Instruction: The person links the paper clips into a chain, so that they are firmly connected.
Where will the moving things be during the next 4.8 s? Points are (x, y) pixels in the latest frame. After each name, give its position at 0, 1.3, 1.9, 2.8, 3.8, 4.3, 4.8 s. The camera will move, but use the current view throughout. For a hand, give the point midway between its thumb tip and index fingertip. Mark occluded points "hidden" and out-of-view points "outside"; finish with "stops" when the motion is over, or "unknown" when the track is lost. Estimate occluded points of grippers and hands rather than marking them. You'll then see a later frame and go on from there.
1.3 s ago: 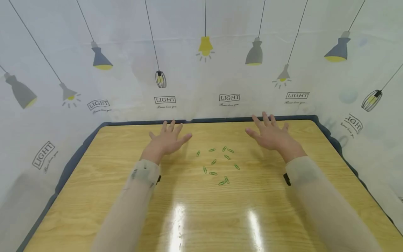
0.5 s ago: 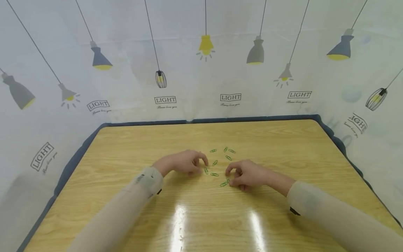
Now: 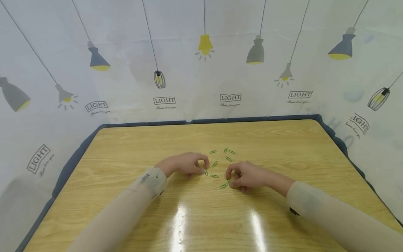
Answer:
green paper clip: (206, 172) (213, 164) (217, 159) (221, 161) (221, 153) (220, 154) hidden
green paper clip: (229, 183) (225, 162) (223, 155) (223, 157) (224, 152) stops
left hand: (207, 169) (211, 161) (215, 156) (218, 158) (222, 154) (223, 153) (220, 152)
right hand: (228, 180) (224, 160) (224, 151) stops

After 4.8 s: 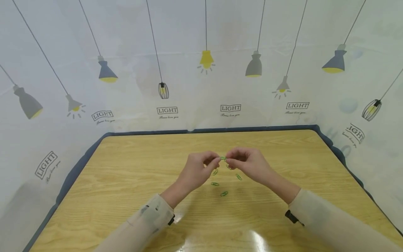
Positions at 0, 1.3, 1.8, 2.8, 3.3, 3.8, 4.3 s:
green paper clip: (222, 158) (217, 156) (218, 156) (218, 156) (217, 154) (220, 150) hidden
green paper clip: (238, 176) (232, 160) (221, 147) (218, 152) (223, 151) (222, 147) (218, 149)
left hand: (220, 158) (216, 155) (217, 155) (216, 155) (215, 154) (221, 152) (219, 150)
right hand: (226, 159) (231, 159) (221, 144) (218, 149) (223, 147) (223, 145) (220, 148)

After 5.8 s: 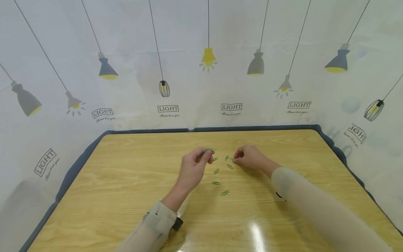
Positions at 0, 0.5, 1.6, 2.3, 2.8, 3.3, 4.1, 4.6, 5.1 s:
green paper clip: (232, 160) (232, 161) (212, 142) (210, 148) (214, 148) (214, 144) (215, 150) stops
right hand: (233, 159) (234, 160) (214, 141) (211, 146) (216, 146) (217, 142) (217, 148) (220, 160) (224, 188)

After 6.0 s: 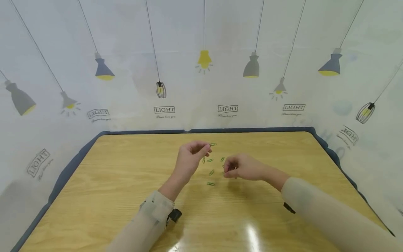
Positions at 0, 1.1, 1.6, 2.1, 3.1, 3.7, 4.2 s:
green paper clip: (223, 173) (215, 145) (217, 142) (216, 141) (213, 144) (210, 144) (214, 152)
left hand: (211, 144) (211, 148) (211, 145) (213, 146) (211, 145) (208, 145) (214, 152)
right hand: (224, 172) (216, 145) (218, 142) (219, 141) (220, 145) (224, 163) (223, 165)

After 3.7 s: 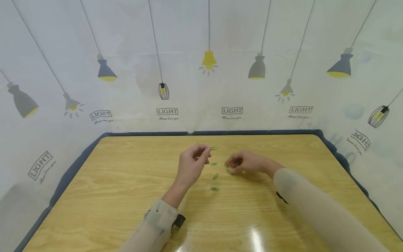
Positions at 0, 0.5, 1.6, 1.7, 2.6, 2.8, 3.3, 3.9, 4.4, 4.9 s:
green paper clip: hidden hidden (196, 176) (196, 177) (205, 172) hidden hidden hidden (208, 177) (206, 180)
green paper clip: (213, 148) (218, 156) (206, 155) (206, 156) (212, 154) (214, 155) (214, 155) (214, 156) (217, 153) hidden
green paper clip: (229, 172) (229, 172) (221, 146) (218, 144) (218, 149) (216, 151) (216, 152) (217, 155) (221, 149) (220, 148)
left hand: (211, 148) (217, 155) (205, 155) (204, 155) (210, 153) (211, 154) (212, 154) (212, 155) (216, 153) (218, 149)
right hand: (228, 167) (227, 168) (220, 148) (216, 144) (219, 148) (217, 150) (217, 151) (218, 152) (223, 147) (222, 147)

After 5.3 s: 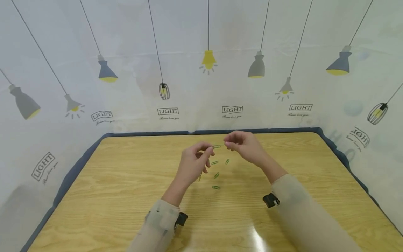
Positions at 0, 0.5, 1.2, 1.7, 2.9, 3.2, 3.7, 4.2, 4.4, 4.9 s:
green paper clip: (227, 161) (227, 161) (226, 161) (217, 138) (214, 147) (214, 147) (216, 144) (213, 142) (213, 144) (206, 145)
right hand: (224, 142) (225, 156) (228, 159) (219, 140) (216, 145) (216, 145) (218, 143) (216, 141) (216, 143) (217, 157)

